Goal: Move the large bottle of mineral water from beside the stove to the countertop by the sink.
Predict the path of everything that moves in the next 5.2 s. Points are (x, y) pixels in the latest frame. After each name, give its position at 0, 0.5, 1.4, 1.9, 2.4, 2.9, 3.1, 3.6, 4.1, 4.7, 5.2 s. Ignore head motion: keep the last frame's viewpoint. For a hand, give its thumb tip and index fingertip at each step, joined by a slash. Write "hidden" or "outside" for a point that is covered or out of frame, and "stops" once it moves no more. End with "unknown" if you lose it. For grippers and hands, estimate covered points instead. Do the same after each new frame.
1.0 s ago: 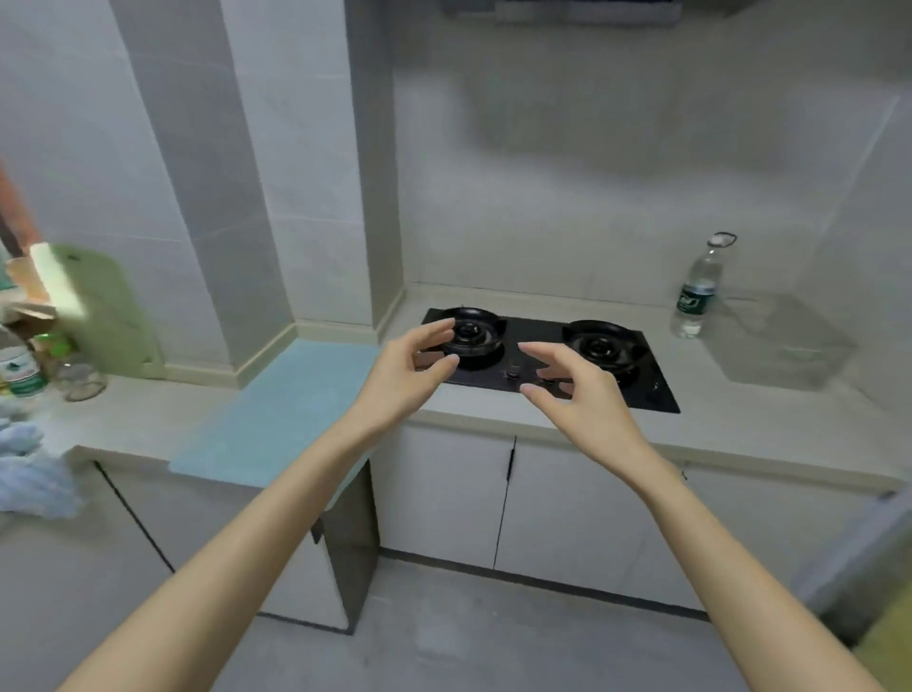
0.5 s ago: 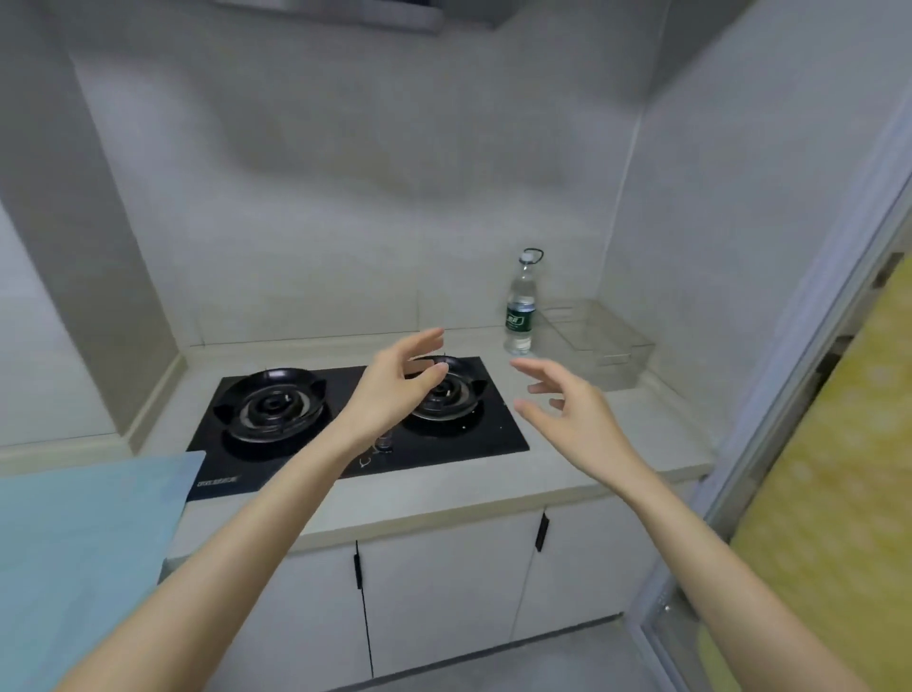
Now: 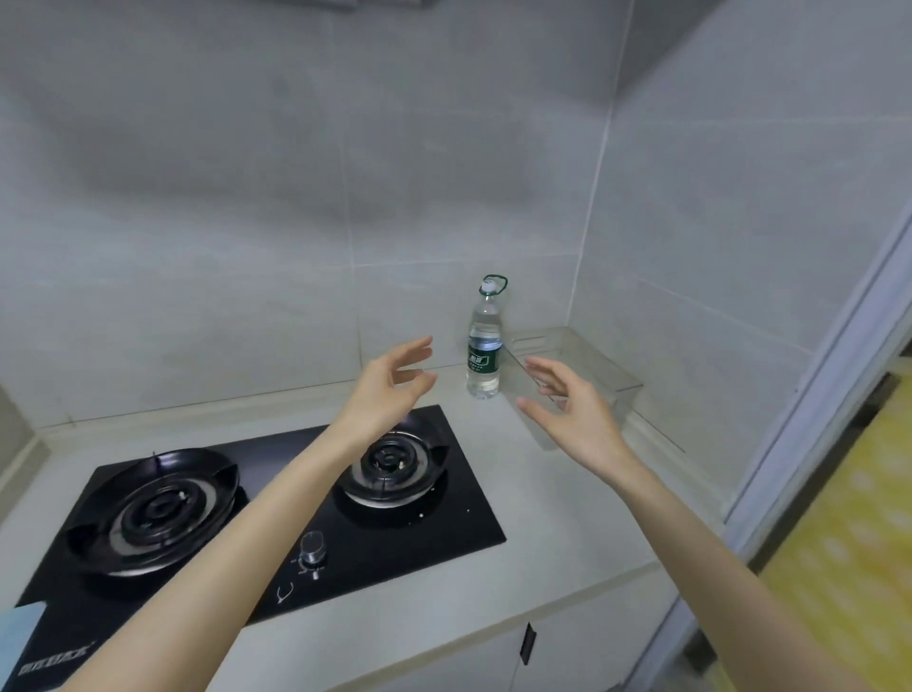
large clear water bottle with green label and handle: (484, 344) (484, 344) (483, 338) (485, 333) (454, 330) (307, 395) (178, 501) hidden hidden hidden hidden
left hand: (434, 370)/(432, 333) (463, 309)/(456, 289) (450, 314)/(447, 300) (450, 318)/(445, 305) (466, 330)/(427, 286) (362, 406)/(273, 357) (260, 513)/(111, 474) unknown
right hand: (517, 399)/(522, 358) (505, 326)/(517, 300) (479, 290)/(488, 275) (482, 284)/(489, 269) (452, 261)/(453, 238) (294, 287)/(283, 246) (120, 369)/(91, 301) unknown

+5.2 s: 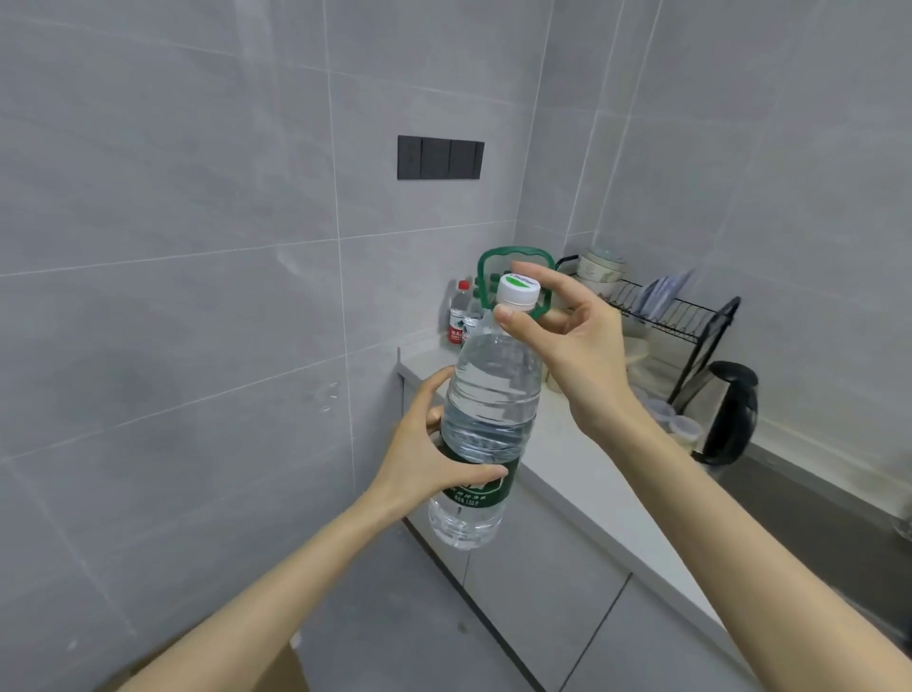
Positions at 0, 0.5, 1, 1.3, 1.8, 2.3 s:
large clear water bottle with green label and handle: (487, 418) (453, 318) (448, 287) (448, 292) (446, 290) (445, 298)
left hand: (506, 474)/(465, 369) (465, 354)/(441, 297) (457, 316)/(436, 281) (455, 318)/(441, 289) (454, 314)/(437, 288) (449, 305)/(436, 285)
right hand: (499, 312)/(511, 266) (455, 256)/(461, 232) (446, 250)/(450, 234) (448, 262)/(452, 250) (446, 260)/(448, 248) (457, 265)/(461, 244)

